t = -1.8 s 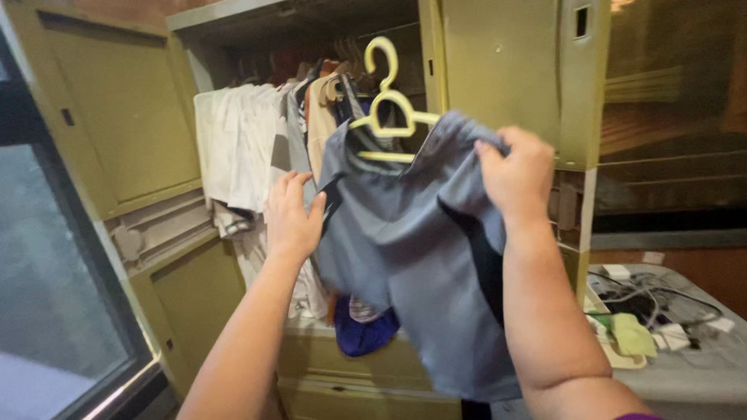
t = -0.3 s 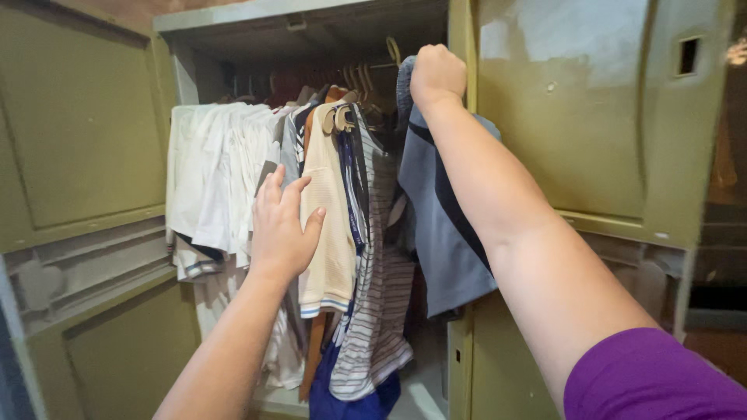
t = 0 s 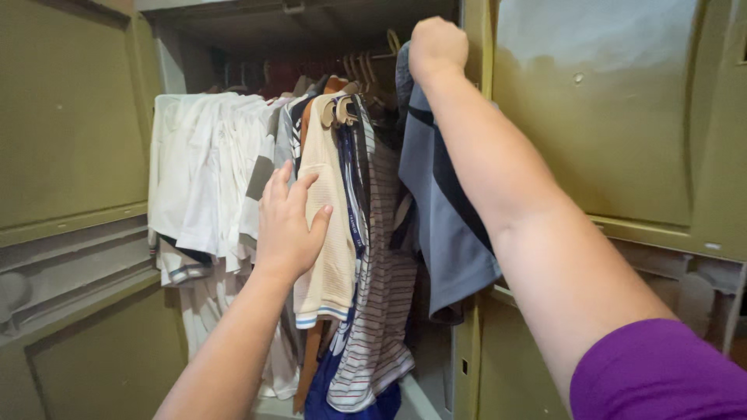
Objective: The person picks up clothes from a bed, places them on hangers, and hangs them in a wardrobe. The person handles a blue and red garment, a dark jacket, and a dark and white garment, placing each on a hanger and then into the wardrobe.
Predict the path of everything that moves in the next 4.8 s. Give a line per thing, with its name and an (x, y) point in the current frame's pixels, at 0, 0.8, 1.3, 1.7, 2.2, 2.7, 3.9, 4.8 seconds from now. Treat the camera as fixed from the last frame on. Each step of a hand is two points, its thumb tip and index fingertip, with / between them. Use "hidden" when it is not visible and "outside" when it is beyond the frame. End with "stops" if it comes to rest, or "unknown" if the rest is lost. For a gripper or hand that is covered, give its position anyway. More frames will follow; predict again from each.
grey shorts with black panels: (446, 204) (447, 202) (416, 208) (378, 220) (371, 243) (368, 242) hidden hidden
pale yellow hanger: (394, 47) (385, 42) (370, 66) hidden hidden hidden hidden hidden
left hand: (327, 209)/(312, 174) (289, 206)/(277, 172) (290, 217)/(279, 185) (299, 228)/(290, 196) (324, 260)/(319, 226) (354, 286)/(349, 253) outside outside
right hand: (429, 41)/(427, 43) (428, 35)/(428, 31) (396, 78)/(395, 73) (374, 109)/(377, 102) (375, 180)/(384, 162) (399, 265)/(411, 263) outside unknown

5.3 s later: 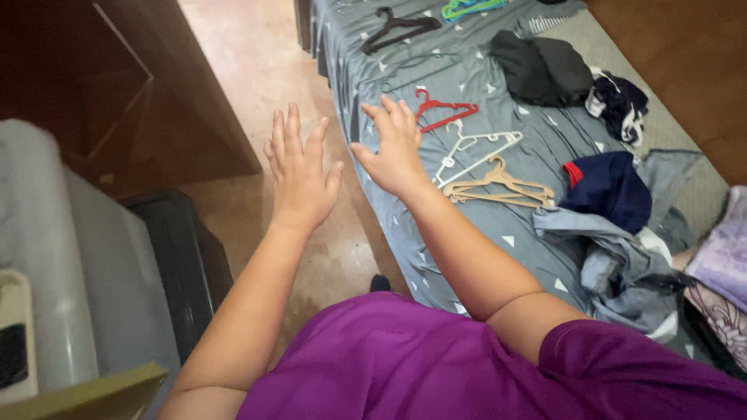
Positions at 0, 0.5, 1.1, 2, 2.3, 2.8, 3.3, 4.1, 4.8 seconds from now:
navy shorts with red trim: (607, 190) (607, 190) (607, 190) (607, 190) (607, 190) (607, 190) (607, 190) (611, 192) (626, 91)
left hand: (341, 168)/(324, 120) (397, 125)/(389, 77) (459, 94)/(462, 52) (447, 28)/outside (459, 35)/(474, 5) (490, 39)/(505, 13) (515, 75)/(534, 59) (515, 98)/(534, 88) (523, 93)/(537, 80)
right hand: (353, 149)/(366, 106) (407, 105)/(424, 66) (476, 82)/(497, 52) (475, 47)/(503, 31) (487, 59)/(513, 48) (514, 59)/(539, 53) (533, 144)/(552, 149) (569, 198)/(584, 206) (596, 87)/(614, 82)

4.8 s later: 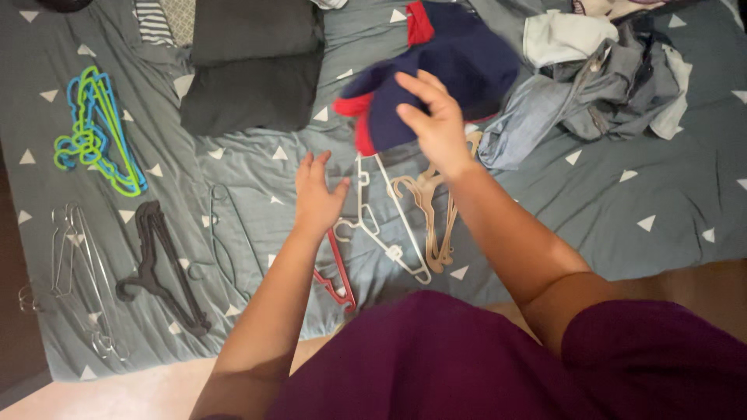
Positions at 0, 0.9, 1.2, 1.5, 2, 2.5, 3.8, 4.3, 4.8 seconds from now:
navy shorts with red trim: (432, 79) (273, 209) (242, 234) (230, 246) (236, 250) (253, 248) (290, 246) (294, 249) (285, 249)
white plastic hanger: (385, 219) (385, 219) (385, 219) (385, 219) (385, 219) (385, 219) (394, 222) (406, 218) (406, 221)
left hand: (346, 183)/(326, 153) (237, 227)/(214, 225) (196, 241)/(180, 234) (185, 256)/(176, 251) (208, 268)/(199, 256) (265, 292)/(232, 271) (271, 265)/(257, 261) (269, 267)/(258, 259) (262, 276)/(251, 264)
right hand: (400, 111)/(399, 79) (336, 137)/(334, 109) (314, 243)/(304, 210) (285, 258)/(286, 241) (284, 260)/(297, 256) (300, 245)/(312, 251) (360, 213)/(368, 214) (390, 239)/(396, 220) (385, 243)/(389, 236)

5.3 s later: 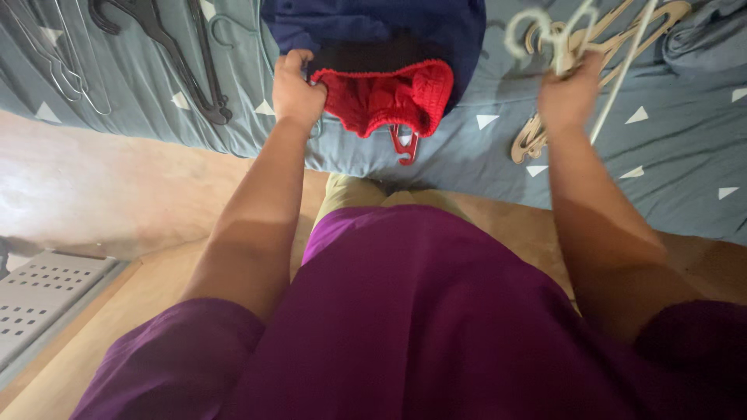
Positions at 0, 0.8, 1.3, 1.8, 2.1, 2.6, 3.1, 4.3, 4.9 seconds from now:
navy shorts with red trim: (376, 52) (376, 50) (380, 51) (368, 35) (366, 31) (368, 7) outside outside outside
white plastic hanger: (578, 52) (465, 107) (411, 101) (401, 79) (401, 80) (409, 65) (416, 68) hidden hidden
left hand: (318, 83)/(310, 58) (314, 80)/(311, 50) (337, 79)/(331, 42) (322, 81)/(343, 54) (319, 63)/(329, 46) (316, 55)/(321, 37) (314, 54)/(322, 34) unknown
right hand: (549, 74)/(572, 53) (470, 117)/(473, 107) (417, 102)/(404, 87) (397, 87)/(401, 80) (413, 90)/(420, 67) (434, 83)/(441, 74) (421, 86)/(430, 87) unknown

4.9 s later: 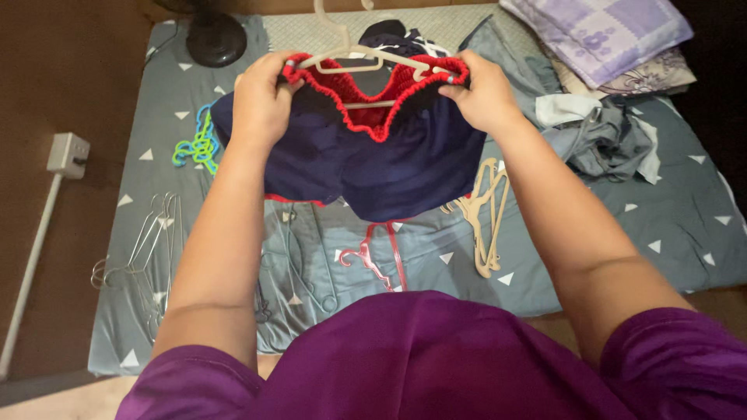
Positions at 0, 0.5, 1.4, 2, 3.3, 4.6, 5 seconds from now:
navy shorts with red trim: (362, 146) (404, 141) (600, 199) outside outside hidden hidden
white plastic hanger: (368, 64) (413, 60) outside outside hidden hidden hidden
left hand: (298, 81)/(299, 57) (364, 97)/(351, 40) (699, 120)/(702, 101) outside unknown
right hand: (440, 91)/(451, 65) (495, 104)/(514, 86) outside outside unknown

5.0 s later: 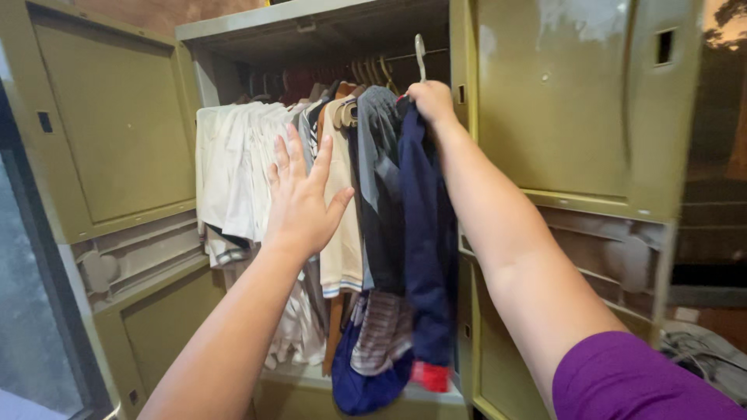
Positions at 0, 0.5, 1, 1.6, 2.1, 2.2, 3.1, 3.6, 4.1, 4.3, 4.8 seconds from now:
navy shorts with red trim: (428, 239) (416, 201) (410, 201) (399, 193) (402, 184) (406, 186) (401, 178) (401, 178) hidden hidden hidden
white plastic hanger: (421, 68) (412, 62) (395, 63) (396, 69) (389, 54) (387, 56) hidden hidden hidden hidden hidden
left hand: (351, 192)/(326, 135) (358, 191)/(340, 138) (362, 188)/(351, 139) (352, 189)/(341, 142) (344, 196)/(332, 155) (343, 197)/(332, 156) (293, 265)/(275, 217) outside outside outside unknown
right hand: (413, 91)/(410, 95) (406, 81)/(409, 87) (394, 68)/(403, 77) (382, 87)/(389, 89) (391, 59)/(395, 60) (390, 63)/(394, 63) unknown

